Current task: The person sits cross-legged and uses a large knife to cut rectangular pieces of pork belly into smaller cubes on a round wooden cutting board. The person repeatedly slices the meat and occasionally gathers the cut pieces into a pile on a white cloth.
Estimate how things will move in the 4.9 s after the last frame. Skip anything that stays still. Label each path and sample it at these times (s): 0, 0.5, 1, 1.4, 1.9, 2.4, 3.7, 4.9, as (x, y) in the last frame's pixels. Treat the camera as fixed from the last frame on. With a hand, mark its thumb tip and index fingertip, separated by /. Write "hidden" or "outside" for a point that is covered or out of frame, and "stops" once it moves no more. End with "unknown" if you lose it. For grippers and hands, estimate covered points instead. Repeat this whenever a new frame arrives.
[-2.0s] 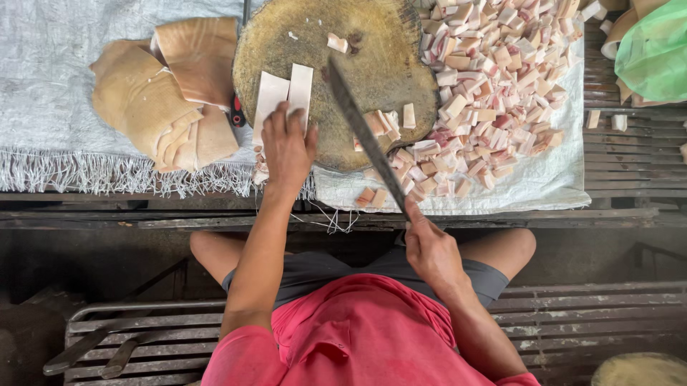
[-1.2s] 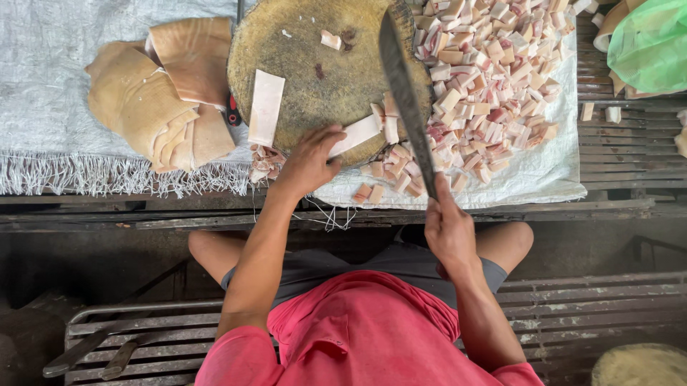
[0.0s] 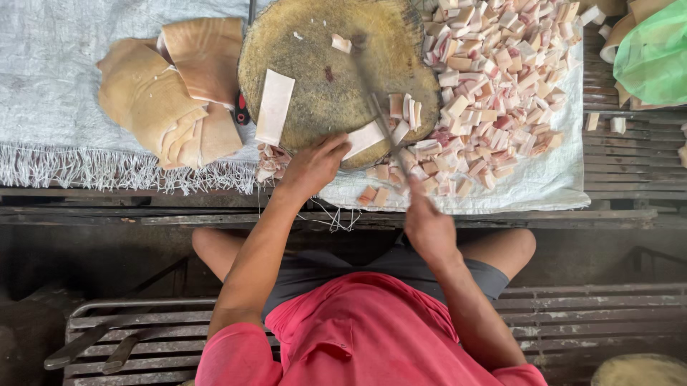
large machete knife: (386, 133) (374, 138) (369, 138) (364, 144) (360, 153) (449, 131) (404, 120) (361, 146)
wide pork strip: (275, 107) (275, 107) (275, 107) (275, 107) (273, 103) (362, 130) (354, 135) (351, 141)
left hand: (336, 156)/(346, 144) (341, 154)/(347, 141) (345, 151)/(348, 142) (346, 153)/(351, 141) (285, 114)/(244, 92) (361, 148)/(356, 124) (335, 156)/(340, 142) (342, 150)/(343, 142)
right hand: (415, 208)/(415, 178) (404, 215)/(404, 182) (403, 213)/(403, 179) (401, 217)/(398, 184) (405, 217)/(402, 190) (457, 195)/(467, 167) (428, 205)/(434, 170) (401, 219)/(396, 186)

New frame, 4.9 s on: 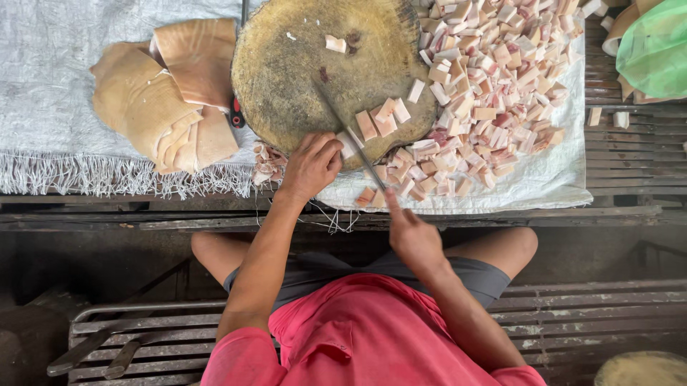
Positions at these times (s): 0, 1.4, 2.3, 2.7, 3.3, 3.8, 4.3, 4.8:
large machete knife: (356, 148) (370, 114) (224, 90) (269, 88) (436, 152) (396, 144) (356, 140) (357, 140)
pork belly slab: (199, 60) (199, 60) (166, 51) (165, 74) (367, 111) (327, 118) (336, 121) (335, 120)
left hand: (336, 153)/(338, 145) (336, 128)/(336, 98) (195, 72)/(173, 72) (170, 62)/(163, 50) (343, 152)/(352, 141) (299, 126)/(261, 111) (313, 129)/(295, 120) (312, 133)/(297, 123)
right hand: (398, 221)/(392, 188) (389, 180)/(392, 139) (249, 143)/(249, 105) (289, 148)/(294, 111) (431, 216)/(449, 187) (414, 216)/(422, 188) (389, 214)/(389, 184) (396, 219)/(392, 187)

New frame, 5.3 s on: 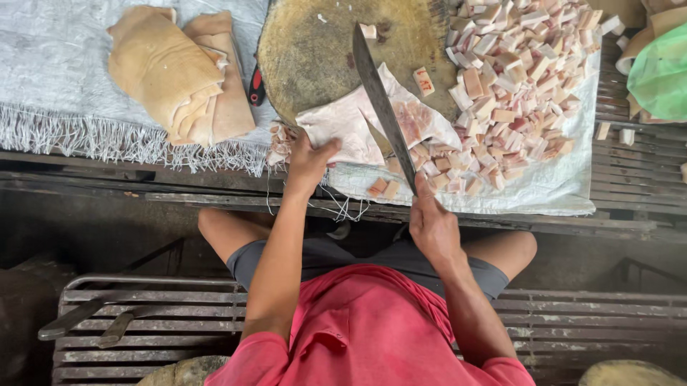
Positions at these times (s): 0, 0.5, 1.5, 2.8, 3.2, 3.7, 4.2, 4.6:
large machete knife: (391, 123) (378, 128) (454, 124) (436, 132) (472, 105) (453, 105) (405, 145) (448, 125)
pork belly slab: (370, 118) (324, 133) (305, 81) stops
tapered pork piece with red patch: hidden (411, 116) (374, 121) (332, 118) (333, 117) (333, 116) (344, 118) (371, 121)
left hand: (339, 140)/(331, 128) (324, 136)/(314, 120) (353, 122)/(336, 108) (376, 123)/(388, 120) (370, 129)/(386, 123) (376, 125)/(388, 123) (346, 134)/(311, 91) (361, 132)/(324, 99)
right hand: (417, 204)/(423, 173) (410, 202)/(411, 171) (450, 207)/(467, 179) (443, 213)/(456, 183) (464, 204)/(489, 181) (457, 209)/(473, 181) (434, 221)/(443, 187) (454, 200)/(467, 171)

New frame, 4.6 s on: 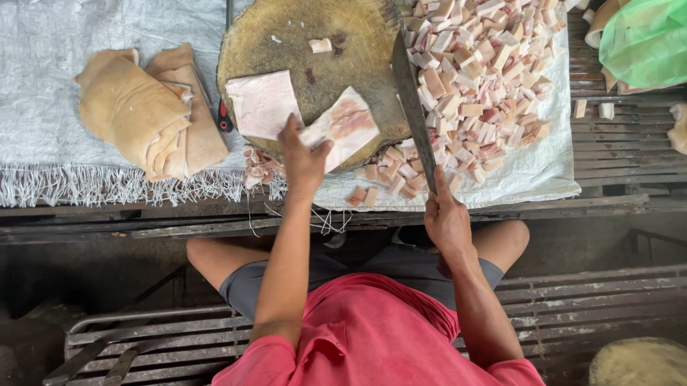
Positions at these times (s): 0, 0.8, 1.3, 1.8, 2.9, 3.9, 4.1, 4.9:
large machete knife: (416, 123) (409, 99) (387, 132) (374, 121) (383, 117) (454, 118) (452, 124) (395, 98)
tapered pork piece with red patch: (340, 129) (346, 131) (347, 141) (351, 129) (356, 129) (388, 117) (389, 115) (374, 125)
left hand: (331, 141)/(291, 114) (332, 137)/(295, 105) (329, 144)/(303, 119) (330, 135)/(313, 117) (340, 134)/(321, 117) (350, 123)/(411, 93) (349, 131)/(407, 94) (348, 124)/(378, 99)
right hand: (433, 197)/(441, 167) (435, 195)/(445, 166) (416, 198)/(419, 164) (405, 201)/(407, 167) (417, 206)/(421, 173) (448, 191)/(466, 161) (445, 193)/(463, 165) (394, 149)/(404, 118)

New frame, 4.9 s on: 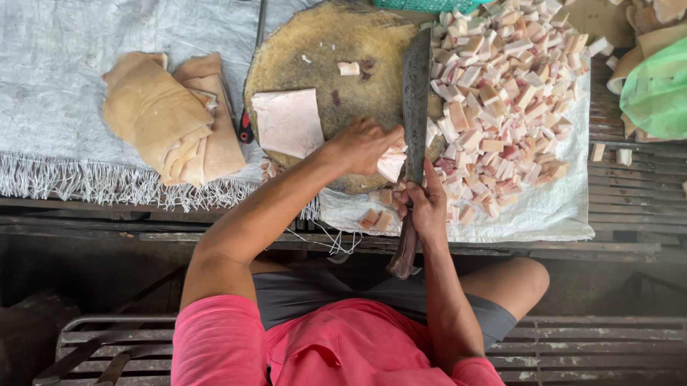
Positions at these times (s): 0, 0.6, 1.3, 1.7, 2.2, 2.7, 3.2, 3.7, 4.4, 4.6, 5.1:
large machete knife: (414, 134) (339, 67) (386, 123) (447, 124) (396, 139) (404, 143) (400, 141) (537, 141) (391, 143) (373, 152) (379, 166)
pork belly slab: (288, 122) (288, 122) (319, 133) (388, 137) (371, 138) (363, 149) (360, 152) (358, 153) (361, 157) (360, 153) (363, 167)
tapered pork piece with red patch: (391, 157) (291, 51) (296, 60) stops
left hand: (366, 154)/(397, 133) (304, 83)/(274, 9) (310, 131)/(291, 114) (376, 132)/(362, 118) (350, 136)/(337, 128) (339, 138)/(335, 147) (353, 162)/(344, 161) (351, 165)/(344, 163) (351, 165)/(342, 165) (349, 165)/(341, 164) (353, 169)/(346, 166)
right hand: (410, 184)/(421, 155) (346, 123)/(358, 91) (393, 188)/(401, 151) (449, 199)/(462, 169) (418, 219)/(424, 186) (420, 217)/(427, 187) (416, 225)/(425, 195) (466, 237)/(503, 223) (415, 235)/(421, 203) (404, 231)/(406, 199) (412, 238)/(414, 205)

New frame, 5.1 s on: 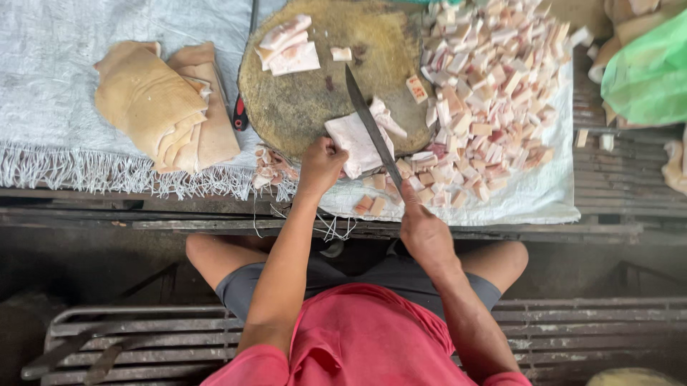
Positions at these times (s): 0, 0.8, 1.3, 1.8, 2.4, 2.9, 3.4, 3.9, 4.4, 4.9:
large machete knife: (376, 137) (367, 120) (390, 103) (453, 110) (451, 118) (406, 102) (400, 109) (407, 120) (394, 118) (385, 121)
pork belly slab: (360, 139) (364, 121) (357, 130) (369, 133) stops
bunch of thin pork strips: hidden (396, 101) (407, 88) (411, 94) (403, 103) (373, 90) (297, 68) (299, 80) stops
left hand: (349, 143)/(342, 140) (334, 141)/(320, 129) (347, 147)/(357, 113) (389, 130)/(421, 87) (389, 117)/(399, 95) (356, 86)/(365, 68) (353, 112)/(341, 65) (354, 149)/(350, 122) (337, 153)/(347, 137) (340, 151)/(350, 137)
right hand: (410, 208)/(411, 175) (406, 202)/(402, 168) (414, 179)/(418, 144) (450, 182)/(466, 154) (442, 184)/(461, 157) (404, 167)/(419, 135) (403, 176)/(415, 143) (421, 195)/(430, 163) (417, 198)/(421, 166) (418, 205)/(419, 172)

